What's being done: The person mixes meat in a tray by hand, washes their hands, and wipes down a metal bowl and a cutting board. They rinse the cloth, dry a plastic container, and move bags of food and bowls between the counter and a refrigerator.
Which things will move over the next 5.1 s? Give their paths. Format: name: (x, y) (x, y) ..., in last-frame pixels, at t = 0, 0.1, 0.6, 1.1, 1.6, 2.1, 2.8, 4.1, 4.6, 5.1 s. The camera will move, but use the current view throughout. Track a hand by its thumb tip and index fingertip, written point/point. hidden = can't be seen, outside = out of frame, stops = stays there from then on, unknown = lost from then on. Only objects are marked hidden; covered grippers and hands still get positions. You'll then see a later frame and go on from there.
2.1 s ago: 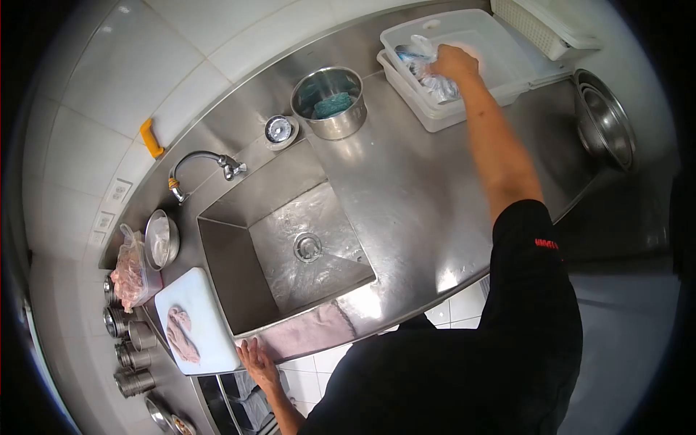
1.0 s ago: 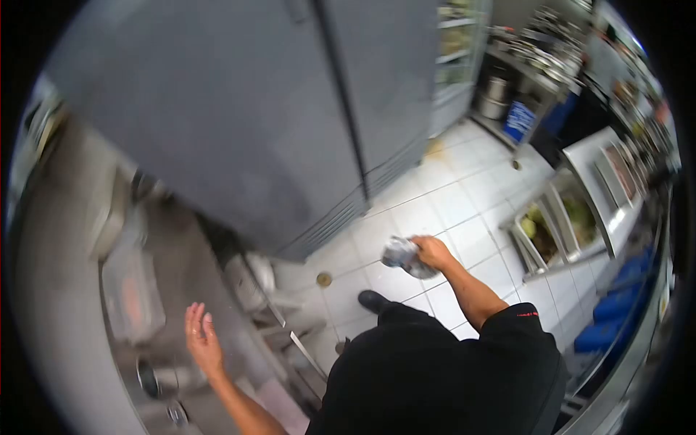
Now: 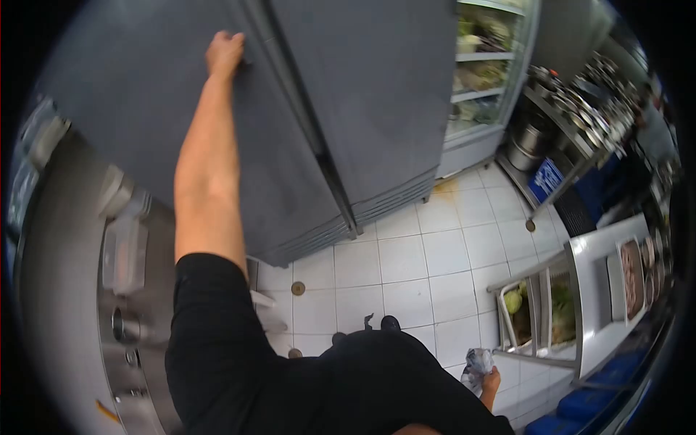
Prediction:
small crumpled plastic bag with blue print: (476, 370) (479, 366) (477, 343) (443, 378) (438, 394) (457, 375) (414, 406) (440, 373) (438, 318) (365, 243)
gray refrigerator door: (185, 120) (183, 124) (205, 121) (231, 126) (241, 127) (238, 131) (240, 117) (193, 161) (140, 264) (157, 283)
left hand: (241, 35)/(231, 41) (245, 39)/(235, 48) (281, 60)/(272, 56) (277, 70)/(276, 64) (284, 70)/(281, 65) (286, 74)/(281, 66) (297, 78)/(287, 70) (283, 146)/(266, 144) (113, 304)/(82, 341) (93, 317)/(81, 344)
right hand: (487, 373)/(488, 367) (491, 364)/(488, 361) (487, 346)/(490, 338) (449, 385)/(455, 381) (445, 400)/(451, 397) (457, 382)/(465, 378) (420, 413)/(426, 411) (442, 380)/(448, 375) (443, 314)/(444, 305) (373, 241)/(374, 233)

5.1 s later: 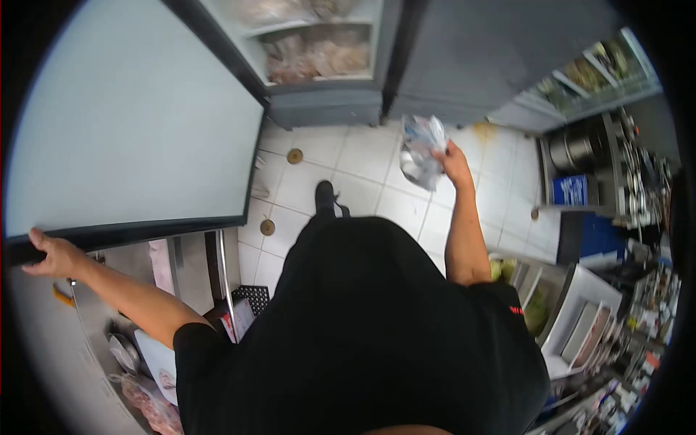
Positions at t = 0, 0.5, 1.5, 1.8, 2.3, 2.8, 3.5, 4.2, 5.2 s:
small crumpled plastic bag with blue print: (422, 151) (426, 192) (364, 59) outside outside (362, 85) (380, 131) (351, 140) (269, 36)
gray refrigerator door: (136, 130) (101, 120) stops
steel bowl of shrimp: (285, 48) (285, 48) (285, 48) (285, 48) (285, 48) (285, 48) (285, 48) (285, 44) (274, 82)
left hand: (33, 222)/(26, 265) (143, 90)/(135, 79) outside outside outside outside (355, 151)/(349, 144) (288, 42)/(278, 46) (272, 100)/(261, 99)
right hand: (433, 155)/(435, 146) (434, 192)/(439, 186) (383, 77)/(393, 74) outside outside (374, 91)/(380, 84) (388, 138)/(394, 134) (362, 148)/(367, 142) (306, 60)/(309, 49)

